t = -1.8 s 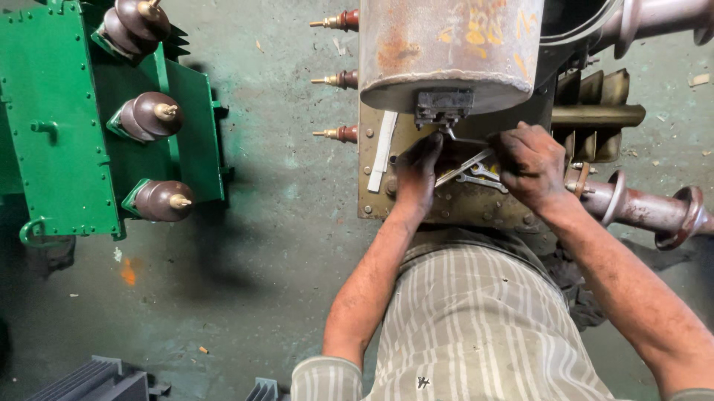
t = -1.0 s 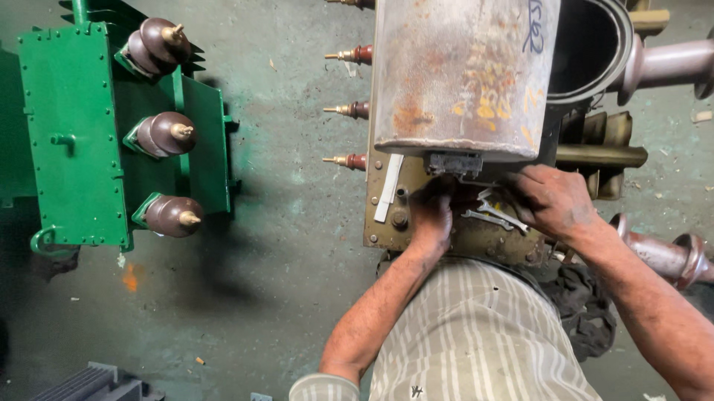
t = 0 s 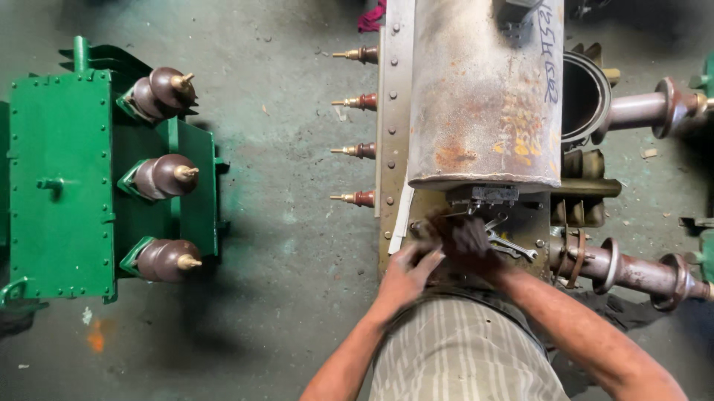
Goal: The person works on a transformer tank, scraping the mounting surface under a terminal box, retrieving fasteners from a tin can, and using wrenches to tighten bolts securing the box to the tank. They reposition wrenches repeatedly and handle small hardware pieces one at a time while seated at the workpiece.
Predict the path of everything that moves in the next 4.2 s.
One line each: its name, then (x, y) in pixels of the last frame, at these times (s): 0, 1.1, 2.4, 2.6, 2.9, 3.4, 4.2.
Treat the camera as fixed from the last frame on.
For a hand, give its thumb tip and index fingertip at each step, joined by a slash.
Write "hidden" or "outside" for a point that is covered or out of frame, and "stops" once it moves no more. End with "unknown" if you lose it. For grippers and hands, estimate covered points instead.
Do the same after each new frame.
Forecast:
offset ring wrench: (441, 217) (440, 213) (546, 266) (540, 259) (522, 252) (519, 245) (515, 246)
left hand: (443, 256)/(442, 250) (440, 214)/(441, 202) (425, 203)/(429, 204) (415, 202)/(428, 209) (427, 203)/(433, 207) (427, 199)/(437, 207) (417, 205)/(429, 213)
right hand: (429, 228)/(434, 215) (406, 209)/(400, 203) (530, 287)/(538, 267) (534, 281)/(531, 268) (524, 275)/(519, 264) (524, 270)/(523, 255) (523, 267)/(519, 256)

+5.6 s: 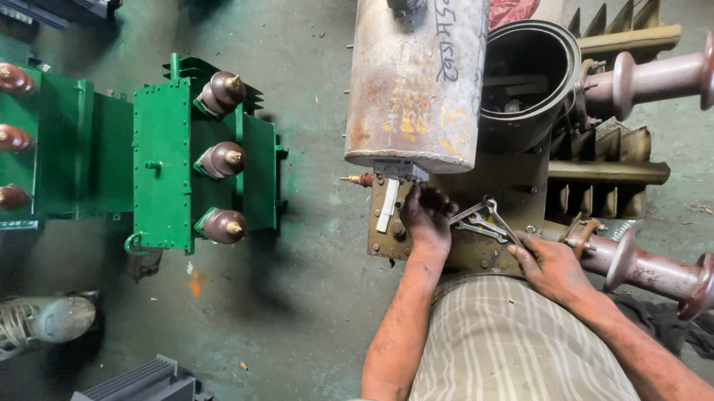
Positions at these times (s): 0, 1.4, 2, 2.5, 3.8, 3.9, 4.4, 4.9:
offset ring wrench: (507, 227) (511, 225) (511, 228) (514, 241) (458, 200) (462, 200) (479, 208) (402, 196)
left hand: (416, 188)/(428, 194) (420, 188)/(425, 191) (420, 181)/(425, 188) (449, 194)/(443, 193) (430, 191)/(435, 195) (433, 189)/(438, 191) (446, 194)/(456, 191) (418, 222)/(424, 215)
right hand: (512, 250)/(512, 234) (516, 248)/(519, 235) (517, 249)/(519, 235) (519, 259)/(525, 254) (467, 212)/(458, 199) (478, 215)/(474, 202) (518, 219)/(505, 212) (344, 203)/(358, 191)

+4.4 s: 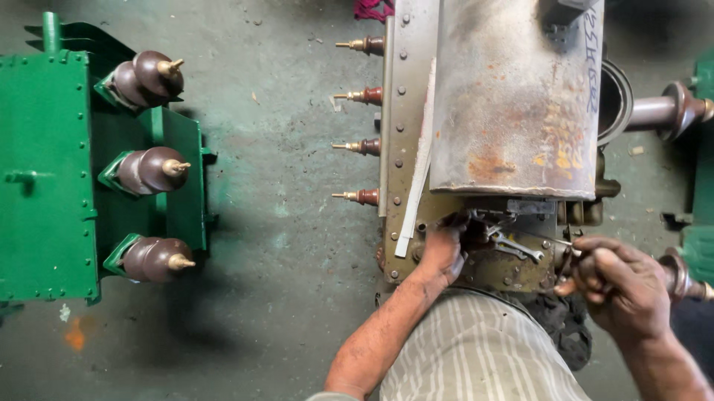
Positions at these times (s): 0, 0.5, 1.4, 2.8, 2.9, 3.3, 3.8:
offset ring wrench: (538, 236) (420, 217) (445, 236) (496, 239) (505, 276) stops
left hand: (465, 215)/(473, 212) (430, 243)/(432, 235) (460, 245)/(456, 240) (439, 222)/(446, 215) (439, 222)/(445, 218) (437, 218)/(450, 220) (433, 221)/(433, 206)
right hand: (591, 249)/(569, 241) (355, 228)/(363, 212) (418, 255)/(414, 241) (550, 284)/(532, 247) (559, 307)/(536, 260) (518, 299)/(520, 286) (515, 295)/(519, 282)

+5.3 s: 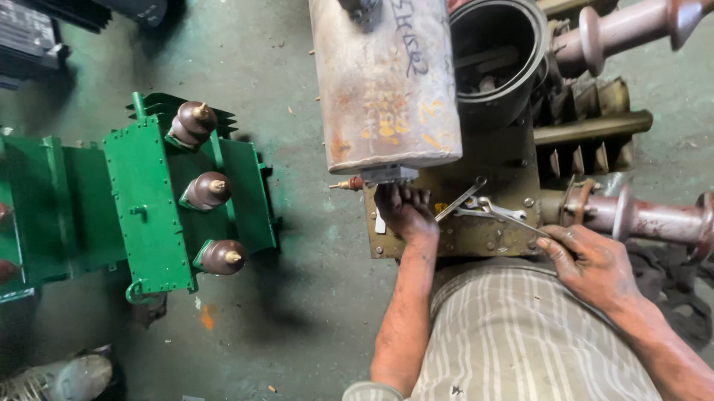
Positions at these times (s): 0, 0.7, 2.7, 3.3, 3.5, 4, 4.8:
offset ring wrench: (519, 223) (522, 218) hidden (491, 188) (513, 194) (517, 213) (455, 172)
left hand: (392, 181)/(393, 184) (362, 182)/(371, 179) (391, 155)/(391, 152) (395, 157)/(393, 157) (402, 181)/(396, 180) (423, 201)/(399, 199) (420, 181)/(424, 184)
right hand: (542, 244)/(544, 229) (550, 232)/(545, 217) unknown

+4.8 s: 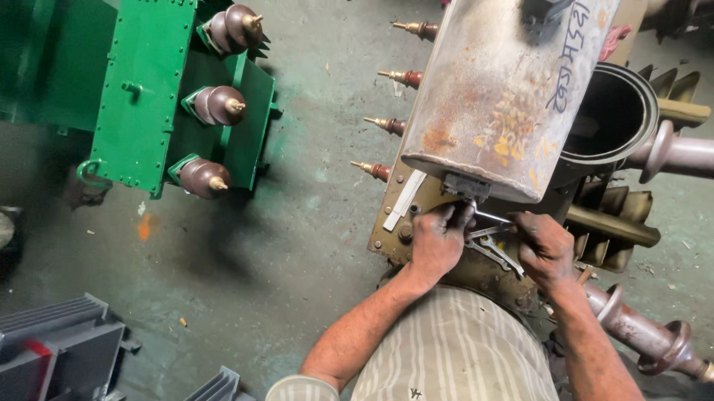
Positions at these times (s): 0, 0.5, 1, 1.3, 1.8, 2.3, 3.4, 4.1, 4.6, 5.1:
offset ring wrench: (499, 218) (513, 223) (421, 196) (481, 210) (500, 216) (519, 222) (509, 226) (492, 261) (500, 264) (506, 267)
left hand: (469, 212)/(470, 217) (464, 219)/(451, 210) (441, 222)/(454, 225) (411, 252)/(414, 254) (463, 207)/(487, 209) (414, 240)/(419, 233) (455, 203)/(465, 193) (447, 203)/(459, 198) (440, 201)/(456, 209) (430, 196)/(451, 205)
right hand: (529, 235)/(518, 218) (550, 249)/(535, 218) (363, 214)/(369, 174) (443, 231)/(449, 223) (485, 275)/(481, 225) (512, 255)/(528, 234) (519, 247)/(537, 233) (514, 269)/(521, 255) (519, 278)/(527, 271) (524, 283)/(528, 277)

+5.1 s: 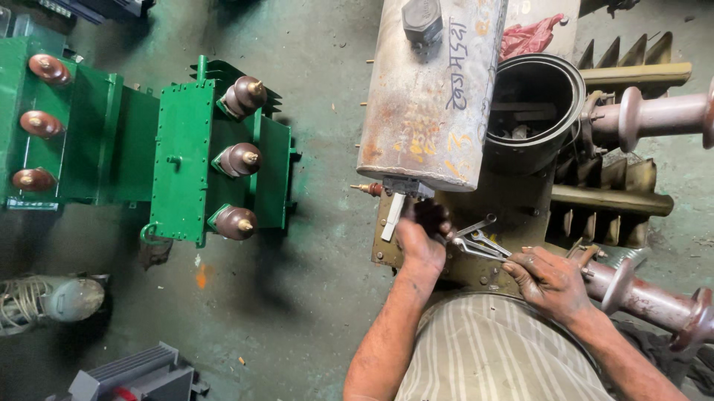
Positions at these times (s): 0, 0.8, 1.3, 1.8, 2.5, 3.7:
offset ring wrench: (489, 255) (503, 258) (506, 253) (508, 260) (499, 261) (463, 224)
left hand: (408, 202)/(428, 206) (411, 195)/(427, 204) (404, 196)/(424, 203) (412, 198)/(424, 211) (438, 233)/(427, 227) (429, 207)/(433, 222)
right hand: (508, 267)/(512, 261) (527, 272)/(529, 261) (529, 269)/(531, 260) (529, 274)/(531, 265) (514, 278)/(519, 273) (476, 231)/(474, 232)

